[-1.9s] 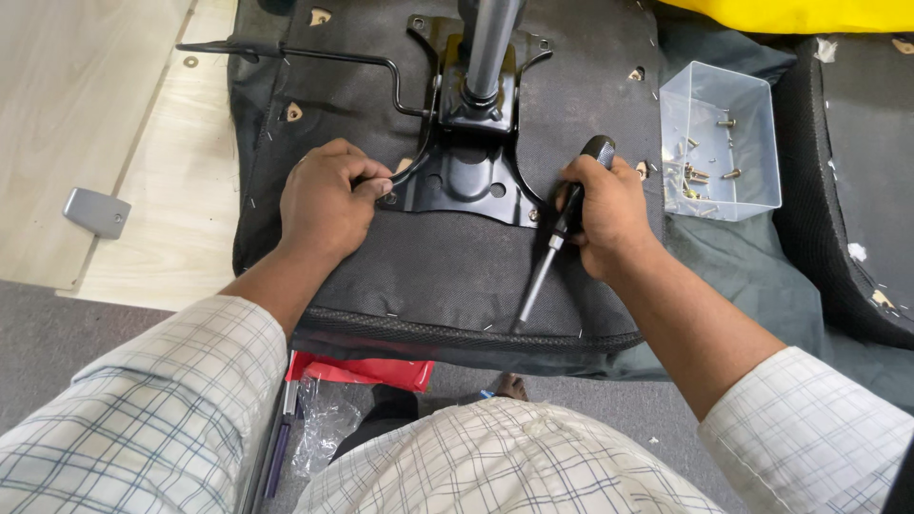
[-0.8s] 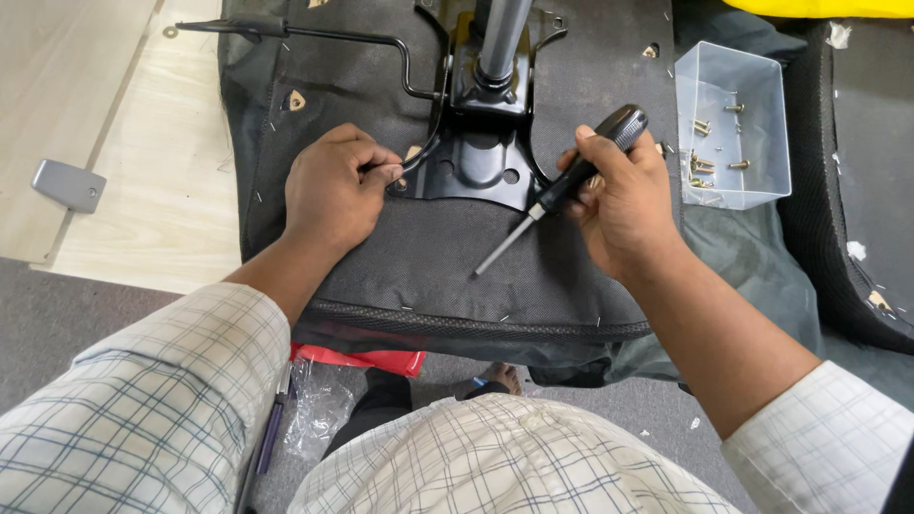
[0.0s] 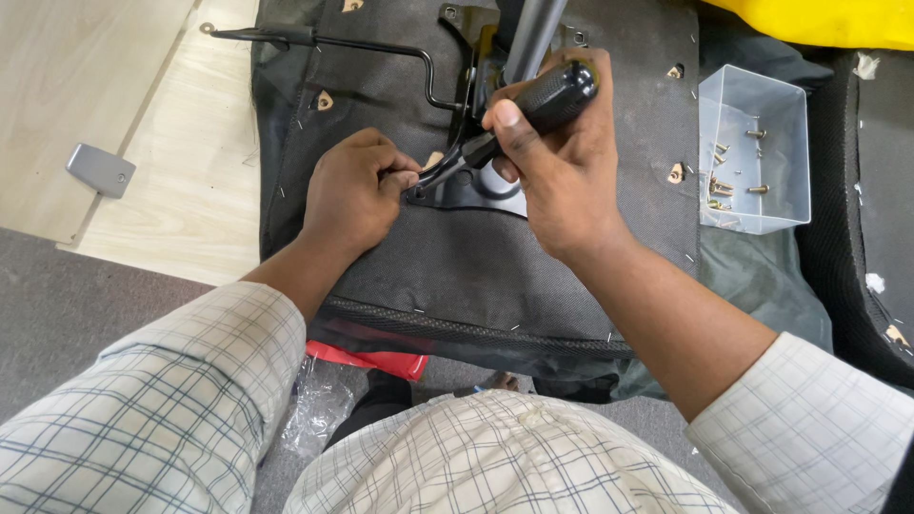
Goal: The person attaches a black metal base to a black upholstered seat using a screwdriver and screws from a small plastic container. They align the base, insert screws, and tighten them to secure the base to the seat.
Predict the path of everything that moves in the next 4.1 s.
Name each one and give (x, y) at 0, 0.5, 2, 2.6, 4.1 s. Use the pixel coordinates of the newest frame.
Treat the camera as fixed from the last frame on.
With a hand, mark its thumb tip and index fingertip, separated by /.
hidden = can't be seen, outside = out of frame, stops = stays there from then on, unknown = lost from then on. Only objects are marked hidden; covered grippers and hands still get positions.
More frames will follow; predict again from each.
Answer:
black-handled screwdriver: (500, 138) (496, 150) (609, 233) (587, 259) (574, 269)
black metal chair base with cylinder and lever: (500, 97) (500, 97) (521, 125) stops
left hand: (413, 175)/(413, 176) (415, 165)/(411, 169) (432, 187)/(416, 192) (436, 161)/(393, 172) (418, 226)/(415, 213)
right hand: (505, 111)/(550, 89) (475, 158)/(527, 126) (585, 165)/(622, 143) (555, 199)/(575, 179) (554, 206)/(595, 166)

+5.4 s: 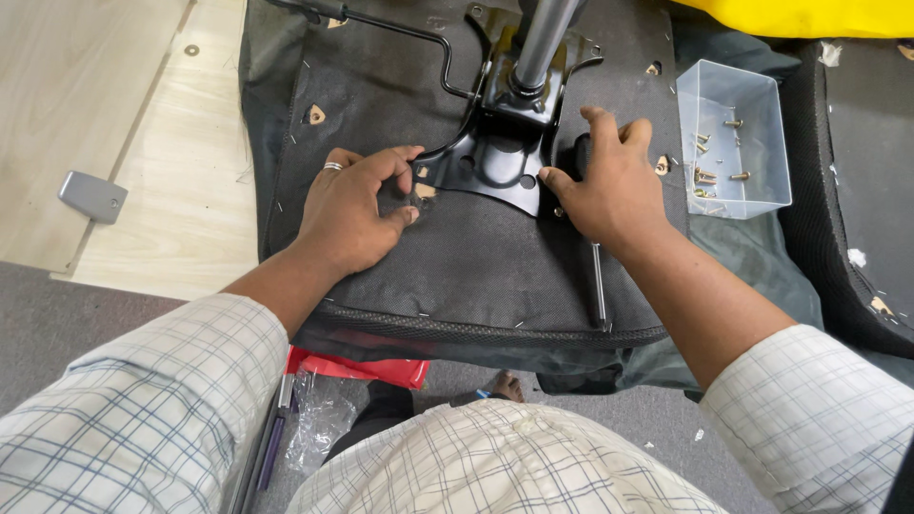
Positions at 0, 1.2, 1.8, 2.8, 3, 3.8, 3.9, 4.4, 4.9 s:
left hand: (416, 217)/(402, 193) (422, 204)/(394, 204) (422, 178)/(410, 166) (422, 174)/(415, 174) stops
right hand: (548, 179)/(594, 116) (551, 171)/(564, 149) (549, 177)/(559, 160) stops

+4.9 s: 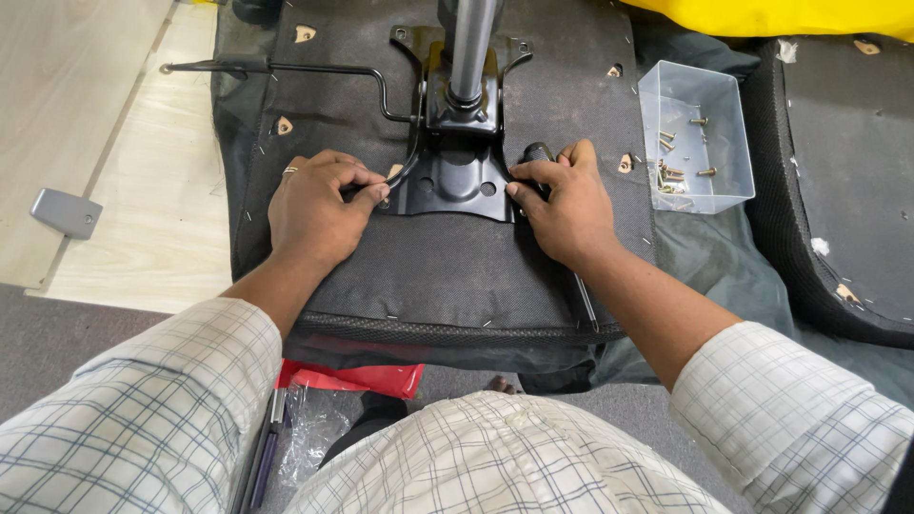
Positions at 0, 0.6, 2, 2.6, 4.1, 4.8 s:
black-handled screwdriver: (563, 233) (594, 223) (678, 124) (724, 93) outside outside
clear plastic container of screws: (695, 137) (695, 137) (695, 137) (752, 96) outside outside
left hand: (384, 191)/(378, 190) (397, 236)/(372, 205) (639, 210)/(641, 180) (741, 130)/(684, 118) (745, 226)/(733, 193) (367, 224)/(333, 211)
right hand: (511, 191)/(517, 175) (570, 210)/(598, 186) (701, 182)/(692, 184) (783, 163)/(765, 163) outside (629, 212)/(629, 213)

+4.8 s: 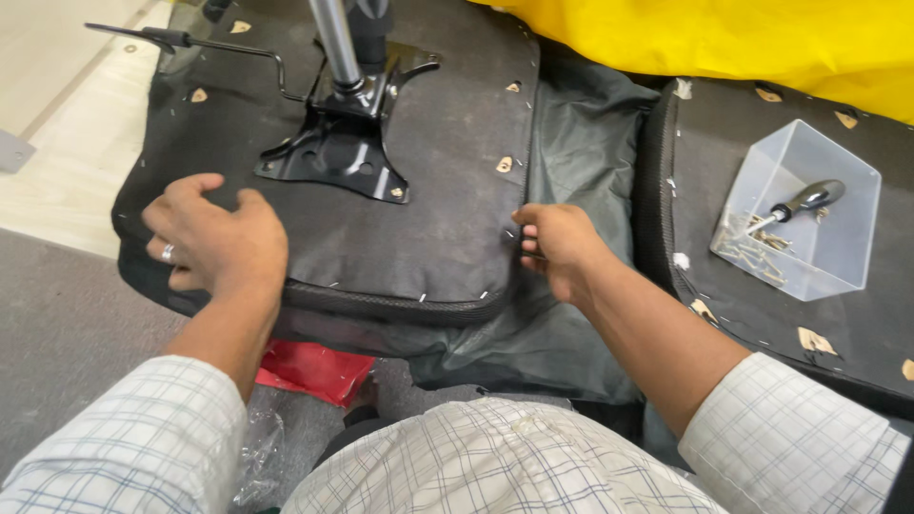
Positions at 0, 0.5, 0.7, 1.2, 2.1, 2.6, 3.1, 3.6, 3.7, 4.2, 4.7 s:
black metal chair base with cylinder and lever: (347, 114) (347, 114) (350, 104) (345, 96) (351, 99) (359, 79) (362, 75) (345, 73) (341, 67) (328, 63) (337, 58)
black upholstered seat: (343, 146) (344, 136) (345, 138) (334, 138) (336, 145) (344, 127) (363, 124) (356, 119) (353, 111) (346, 105) (346, 115)
left hand: (252, 200)/(217, 185) (153, 203)/(152, 243) (153, 197)/(158, 234) (140, 239)/(106, 210) (152, 193)/(101, 170) (223, 179)/(137, 184) (226, 197)/(205, 250) (178, 171)/(181, 225) (172, 163)/(175, 224) (152, 139)/(154, 215) (139, 102)/(116, 188)
right hand: (516, 215)/(522, 218) (499, 201)/(539, 221) (501, 202)/(535, 225) (478, 216)/(484, 242) (457, 234)/(461, 257) (503, 178)/(504, 184) (542, 74)/(544, 87) (529, 25)/(531, 51) (522, 15)/(529, 47) outside/(495, 27) (505, 26)/(511, 67)

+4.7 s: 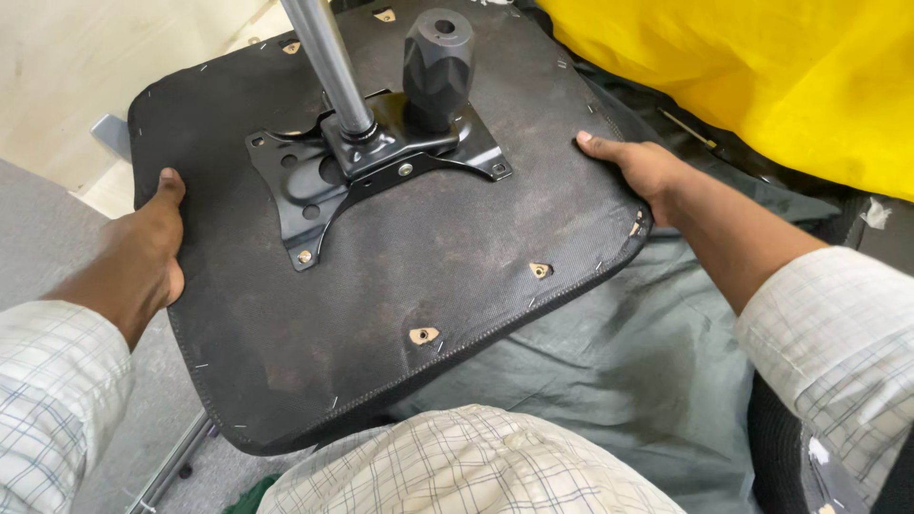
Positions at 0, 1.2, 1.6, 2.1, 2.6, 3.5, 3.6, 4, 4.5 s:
black metal chair base with cylinder and lever: (371, 154) (459, 181) (466, 177) (463, 177) (463, 177) (456, 184) stops
black upholstered seat: (376, 204) (416, 227) (426, 219) (416, 222) (413, 211) stops
left hand: (171, 167)/(144, 231) (321, 75)/(278, 92) (323, 91)/(302, 92) (333, 116)/(303, 79) (390, 212)/(391, 156) (401, 202)/(406, 156) stops
right hand: (584, 140)/(588, 175) (643, 339)/(649, 380) (639, 330)/(655, 379) (636, 334)/(634, 370) (616, 326)/(631, 296) (521, 299)/(549, 263) (521, 297)/(549, 262) (522, 292)/(549, 261) (524, 298)/(529, 277)

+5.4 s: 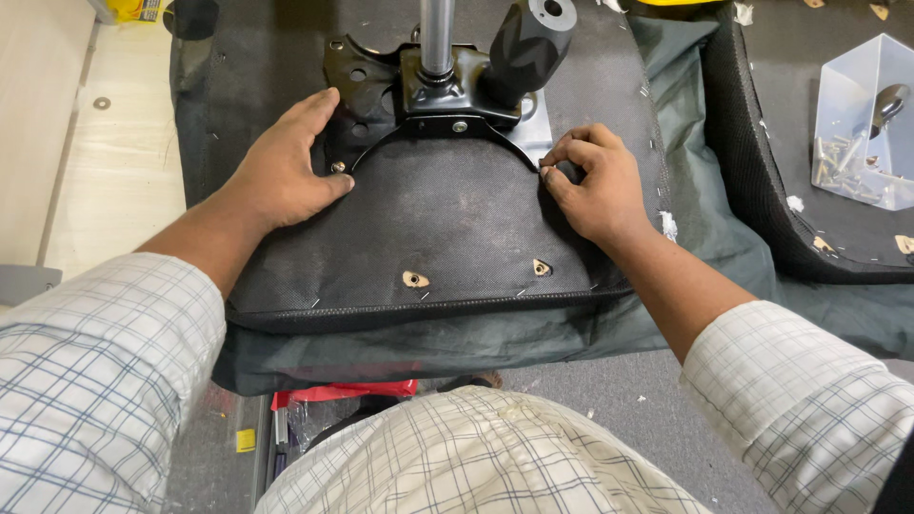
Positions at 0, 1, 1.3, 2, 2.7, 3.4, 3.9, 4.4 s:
black metal chair base with cylinder and lever: (441, 103) (439, 100) (437, 96) (436, 93) (433, 99) (437, 93) (425, 82) (425, 82)
left hand: (348, 183)/(330, 87) (367, 175)/(332, 115) (362, 169)/(335, 113) (360, 163)/(363, 140) (358, 169)/(365, 144) (364, 162)/(370, 134) (400, 160)/(394, 114) (614, 184)/(625, 164)
right hand: (548, 173)/(548, 166) (532, 174)/(547, 164) (539, 174)/(558, 136) (560, 166)/(557, 145) (550, 174)/(549, 148) (552, 170)/(549, 152) (541, 186)/(543, 158) (616, 210)/(603, 184)

